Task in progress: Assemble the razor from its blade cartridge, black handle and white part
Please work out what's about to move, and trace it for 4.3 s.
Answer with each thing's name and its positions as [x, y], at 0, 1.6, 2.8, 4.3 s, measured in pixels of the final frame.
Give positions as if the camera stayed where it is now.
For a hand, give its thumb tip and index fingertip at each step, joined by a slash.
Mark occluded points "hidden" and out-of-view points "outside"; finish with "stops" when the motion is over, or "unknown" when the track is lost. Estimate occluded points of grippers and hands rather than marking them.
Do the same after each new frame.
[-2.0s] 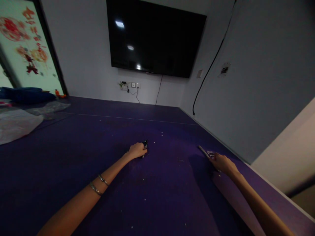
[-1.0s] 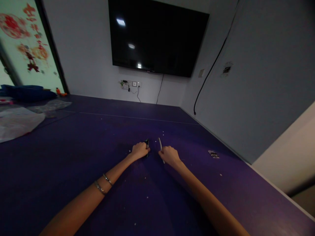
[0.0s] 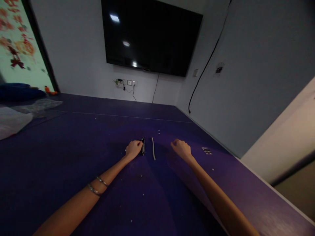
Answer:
blade cartridge pack: [207, 151] [196, 145] [164, 144] [163, 145]
left hand: [142, 142]/[141, 147] [141, 142]/[141, 148] [141, 142]/[141, 147] [125, 138]/[123, 136]
right hand: [172, 143]/[175, 145] [199, 149]/[195, 145] [167, 148]/[161, 142] [172, 146]/[170, 143]

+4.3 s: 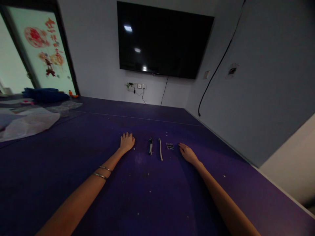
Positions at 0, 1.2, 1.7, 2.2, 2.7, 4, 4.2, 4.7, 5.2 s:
black razor handle: [151, 146] [151, 146] [151, 149] [149, 142] [136, 141] [137, 142] [137, 142] [139, 143] [143, 144]
left hand: [134, 138]/[132, 136] [136, 137]/[135, 137] [155, 143]/[151, 142] [150, 136]/[149, 138] [138, 136]/[139, 138] [141, 137]/[140, 140] [142, 136]/[141, 139] [144, 136]/[142, 140] [147, 136]/[148, 143]
right hand: [180, 148]/[178, 145] [180, 148]/[177, 145] [180, 148]/[178, 145] [180, 148]/[178, 145] [180, 148]/[178, 145] [180, 148]/[177, 145] [180, 149]/[178, 145] [180, 149]/[177, 145] [175, 141]/[172, 139]

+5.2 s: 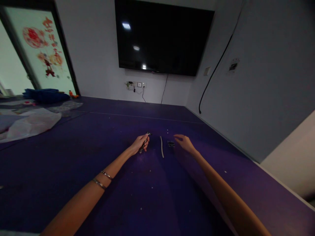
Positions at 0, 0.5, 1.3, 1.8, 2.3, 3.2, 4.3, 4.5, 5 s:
black razor handle: [145, 142] [149, 143] [149, 141] [147, 142] [149, 142] [155, 140] [156, 137] stops
long white razor part: [162, 147] [162, 147] [162, 147] [161, 148] [164, 142] [167, 130] stops
left hand: [148, 134]/[149, 140] [152, 136]/[153, 142] [151, 135]/[153, 140] [150, 133]/[153, 139] [151, 137]/[154, 138] [160, 140]/[156, 138] stops
right hand: [176, 139]/[173, 136] [157, 136]/[154, 134] [155, 138]/[152, 138] [161, 140]/[160, 137] [165, 143]/[163, 139] [175, 135]/[171, 132] stops

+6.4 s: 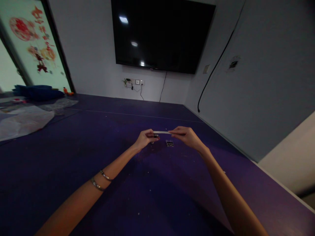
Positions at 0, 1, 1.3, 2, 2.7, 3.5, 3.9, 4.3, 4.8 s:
long white razor part: [165, 132] [166, 133] [167, 133] [167, 132] [170, 128] [169, 131] [169, 131] [169, 132] [166, 137]
right hand: [173, 135]/[168, 132] [174, 137]/[169, 133] [174, 136]/[170, 132] [174, 136]/[170, 132] [175, 134]/[171, 127] [172, 135]/[168, 130] [172, 135]/[168, 131] [173, 135]/[168, 131] [167, 139]/[165, 133]

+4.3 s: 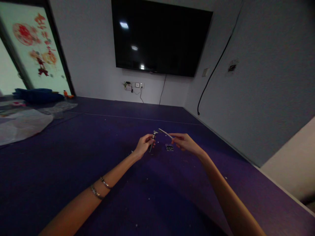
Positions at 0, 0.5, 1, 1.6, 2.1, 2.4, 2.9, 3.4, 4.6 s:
long white razor part: [169, 136] [166, 141] [167, 149] [163, 157] [164, 156] [162, 157] [162, 156] [164, 150] [164, 139]
right hand: [172, 139]/[168, 135] [167, 144]/[164, 137] [165, 149]/[164, 141] [162, 155]/[163, 144] [162, 153]/[164, 143] [161, 153]/[163, 143] [160, 152]/[164, 143] [162, 148]/[165, 137] [168, 143]/[165, 138]

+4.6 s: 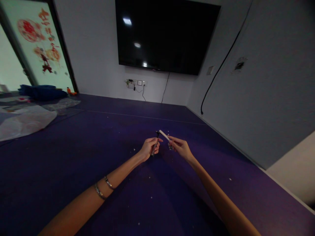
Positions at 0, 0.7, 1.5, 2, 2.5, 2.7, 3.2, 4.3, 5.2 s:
long white razor part: [167, 138] [168, 139] [171, 139] [174, 134] [170, 140] [172, 137] [172, 139] [164, 152] [161, 153]
right hand: [171, 142]/[167, 137] [171, 143]/[168, 139] [174, 143]/[171, 140] [179, 137]/[175, 135] [176, 142]/[171, 140] [177, 140]/[173, 137] [178, 141]/[173, 139] [162, 143]/[161, 149] [159, 141]/[158, 148]

